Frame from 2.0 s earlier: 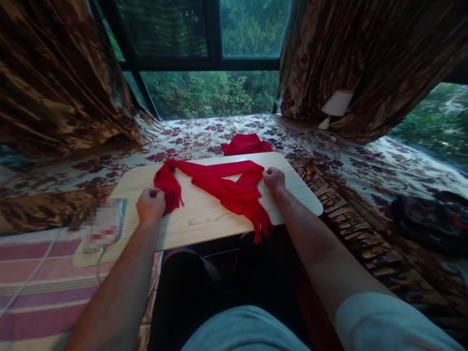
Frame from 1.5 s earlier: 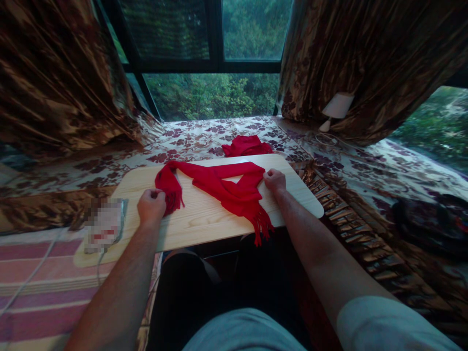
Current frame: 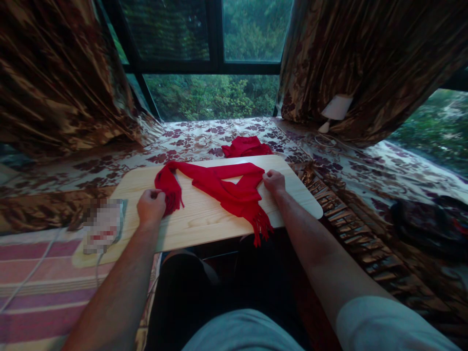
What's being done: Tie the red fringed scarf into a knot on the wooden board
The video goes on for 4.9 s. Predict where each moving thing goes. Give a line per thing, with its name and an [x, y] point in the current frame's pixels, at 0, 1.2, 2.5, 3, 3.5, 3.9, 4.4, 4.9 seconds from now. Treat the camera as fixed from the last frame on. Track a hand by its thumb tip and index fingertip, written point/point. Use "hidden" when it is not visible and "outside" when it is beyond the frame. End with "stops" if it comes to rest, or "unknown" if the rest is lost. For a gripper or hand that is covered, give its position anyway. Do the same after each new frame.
left hand: [162, 194]/[161, 193] [172, 197]/[171, 196] [215, 185]/[213, 181] [200, 186]/[199, 180] [206, 185]/[198, 176] [204, 185]/[192, 175] stops
right hand: [265, 175]/[264, 179] [250, 199]/[246, 193] [247, 204]/[242, 205] [249, 204]/[241, 203] stops

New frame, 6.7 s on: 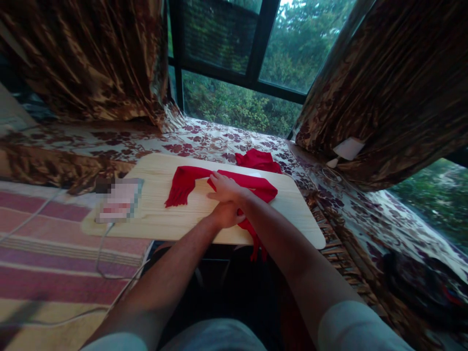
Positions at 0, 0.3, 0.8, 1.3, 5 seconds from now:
red fringed scarf: [238, 180] [225, 182] [241, 184] [250, 191] [245, 194]
left hand: [244, 216]/[249, 205] [245, 216]/[254, 207] [244, 215]/[251, 191] [244, 213]/[248, 202] [241, 204]/[241, 194]
right hand: [208, 195]/[208, 178] [236, 174]/[235, 157] [293, 177]/[287, 173] [288, 198]/[288, 199] [242, 185]/[242, 188]

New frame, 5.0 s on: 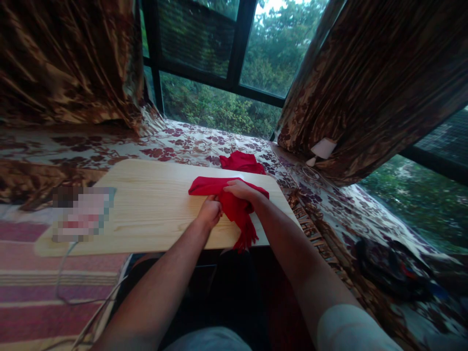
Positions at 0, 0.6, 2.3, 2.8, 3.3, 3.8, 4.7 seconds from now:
red fringed scarf: [227, 197] [224, 190] [224, 206] [223, 200] [224, 194] [225, 198] [231, 204]
left hand: [224, 207]/[224, 197] [222, 201]/[221, 201] [226, 258]/[221, 260] [218, 212]/[204, 209] [219, 198]/[218, 194] [220, 202]/[218, 198] [227, 199]/[220, 198]
right hand: [224, 188]/[224, 191] [221, 196]/[223, 193] [231, 192]/[238, 196] [235, 194]/[235, 194] [245, 180]/[246, 182] [251, 187]/[253, 185] [212, 253]/[210, 241]

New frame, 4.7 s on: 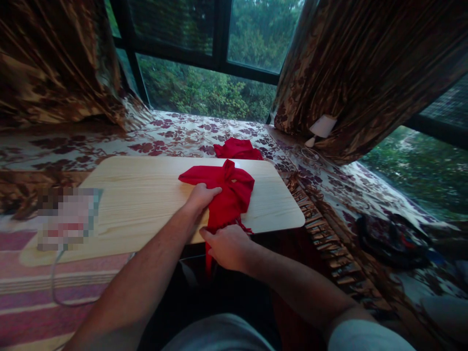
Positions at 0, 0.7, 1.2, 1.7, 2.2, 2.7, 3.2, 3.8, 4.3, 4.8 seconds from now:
red fringed scarf: [226, 194] [230, 191] [228, 197] [226, 202] [236, 199] [234, 198] [230, 193] [220, 195] stops
left hand: [222, 189]/[215, 189] [223, 176]/[226, 175] [222, 182]/[223, 183] unknown
right hand: [210, 246]/[207, 234] [217, 267]/[209, 268] [251, 296]/[229, 295] [226, 275]/[214, 279] [217, 265]/[219, 266] [221, 243]/[210, 246] [180, 211]/[184, 211] [237, 207]/[229, 206] [228, 216]/[224, 215] [228, 213]/[228, 217]

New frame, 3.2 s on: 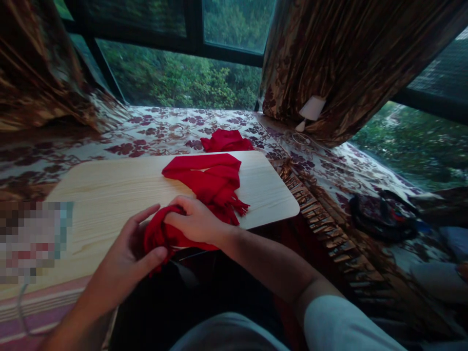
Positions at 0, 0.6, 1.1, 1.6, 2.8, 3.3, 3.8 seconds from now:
left hand: [163, 242]/[158, 209] [167, 237]/[167, 213] [167, 232]/[163, 237] unknown
right hand: [160, 217]/[165, 217] [227, 203]/[220, 203] [219, 214]/[215, 213] [219, 210]/[220, 215] [223, 189]/[224, 185] [224, 204]/[225, 199] [226, 215]/[221, 208]

